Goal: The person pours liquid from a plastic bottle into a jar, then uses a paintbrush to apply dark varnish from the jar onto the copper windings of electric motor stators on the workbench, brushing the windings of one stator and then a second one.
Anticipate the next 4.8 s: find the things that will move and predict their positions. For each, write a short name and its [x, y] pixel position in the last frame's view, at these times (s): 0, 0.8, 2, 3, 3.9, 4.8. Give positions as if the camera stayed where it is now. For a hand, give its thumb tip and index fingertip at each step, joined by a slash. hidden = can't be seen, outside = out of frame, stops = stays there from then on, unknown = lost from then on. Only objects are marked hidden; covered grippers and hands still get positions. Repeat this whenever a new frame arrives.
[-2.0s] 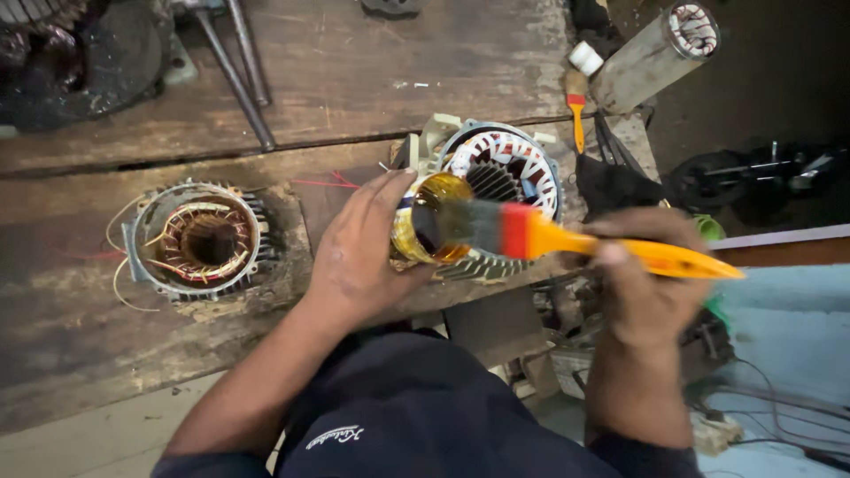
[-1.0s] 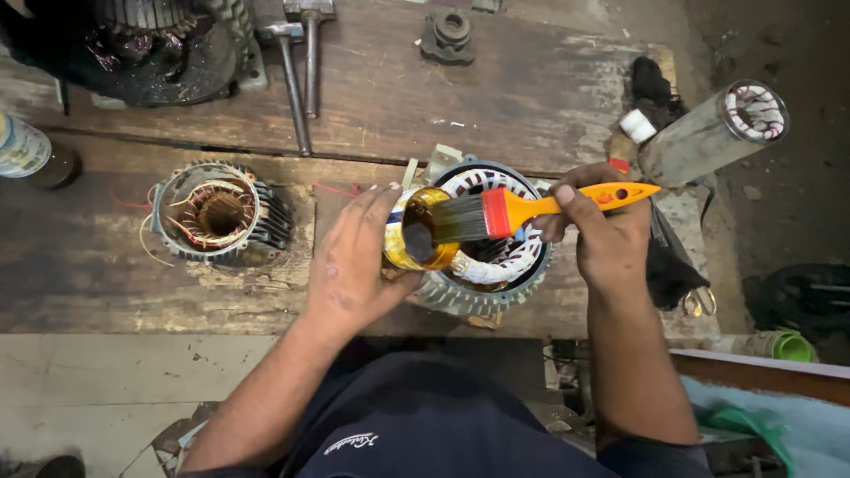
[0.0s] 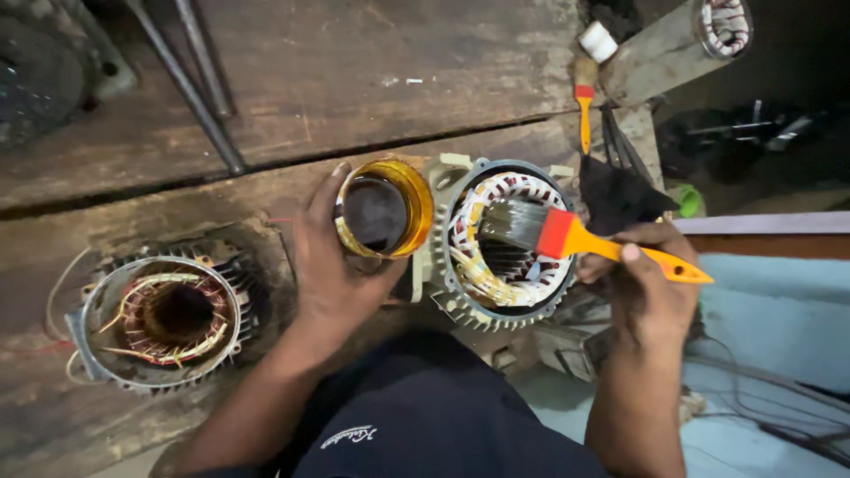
yellow varnish jar: [382, 208] [396, 213] [410, 216] [416, 214] [427, 250] [407, 269]
large orange paintbrush with red ferrule: [588, 242] [506, 251] [511, 268] [580, 232] [582, 225] [478, 170]
left hand: [405, 248]/[340, 173] [416, 251]/[343, 177] [422, 257]/[359, 177] [422, 257]/[367, 176] [437, 276]/[397, 231] [427, 288]/[375, 267]
right hand: [632, 250]/[625, 241] [509, 270]/[515, 252] [515, 273]/[520, 261] [608, 231]/[607, 222] [581, 251]/[578, 214] [469, 175]/[479, 153]

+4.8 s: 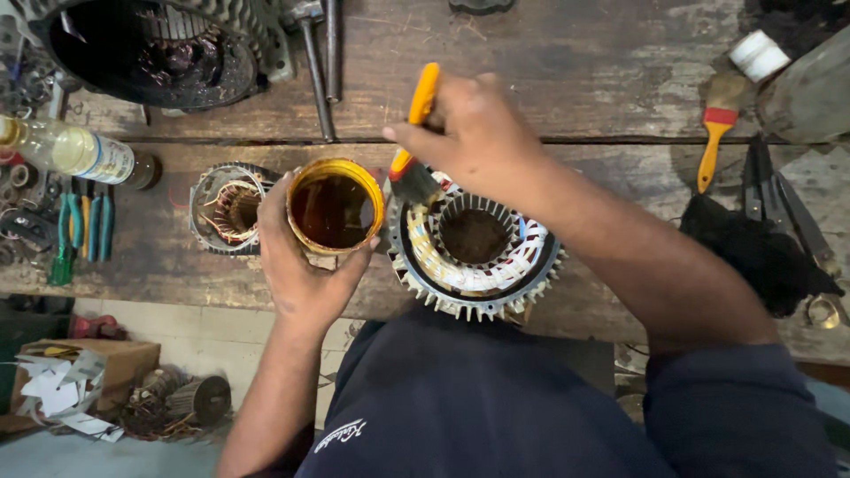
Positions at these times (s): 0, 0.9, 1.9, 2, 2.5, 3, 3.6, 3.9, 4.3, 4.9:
yellow varnish jar: [335, 206] [338, 225] [347, 225] [346, 224] [347, 223] [353, 218] [353, 203] [373, 193] [389, 199] [388, 207]
large orange paintbrush with red ferrule: [414, 135] [484, 229] [492, 214] [492, 219] [504, 215] [519, 192] [535, 174] [554, 141] [464, 156] [483, 156]
left hand: [369, 241]/[283, 181] [373, 257]/[293, 200] [378, 258]/[303, 199] [377, 257]/[303, 196] [379, 255]/[300, 195] [376, 254]/[306, 191] [383, 239]/[308, 176] [394, 235]/[326, 158] [402, 239]/[345, 153] [401, 250]/[338, 167]
right hand: [392, 133]/[427, 123] [477, 251]/[491, 220] [488, 238]/[498, 212] [488, 240]/[493, 208] [491, 236]/[509, 226] [515, 201]/[530, 187] [522, 175]/[543, 165] [580, 146]/[598, 121] [463, 159]/[471, 138] [492, 145]/[498, 122]

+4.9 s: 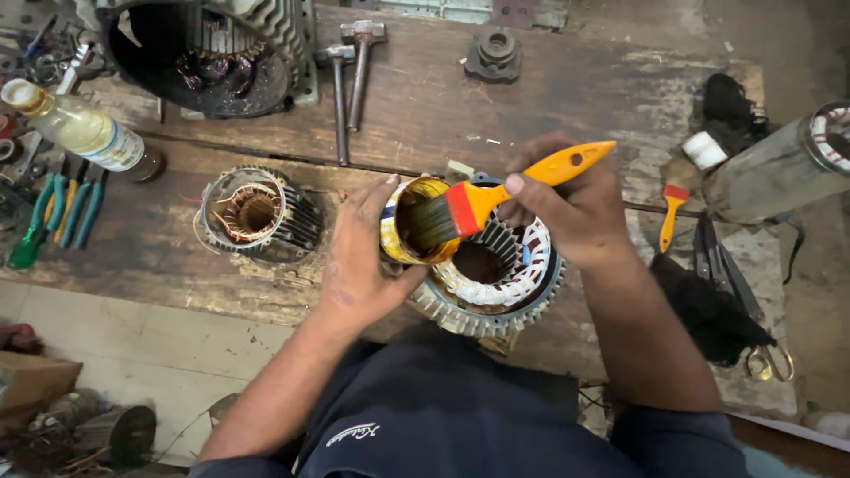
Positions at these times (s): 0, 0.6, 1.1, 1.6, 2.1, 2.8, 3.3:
yellow varnish jar: [420, 222] [407, 201] [405, 146] [414, 145] [424, 147] stops
large orange paintbrush with red ferrule: [507, 190] [564, 187] [581, 280] [557, 301] [523, 220] [476, 140] [487, 193]
left hand: [420, 264]/[388, 179] [410, 244]/[376, 158] [417, 186]/[380, 110] [427, 182]/[391, 111] [430, 183]/[399, 111] [431, 190]/[411, 111] [430, 190]/[408, 111]
right hand: [517, 181]/[522, 164] [598, 179]/[596, 164] [604, 292]/[620, 284] [565, 318]/[594, 317] [528, 221]/[546, 213] [465, 141]/[482, 140] [485, 198]/[498, 189]

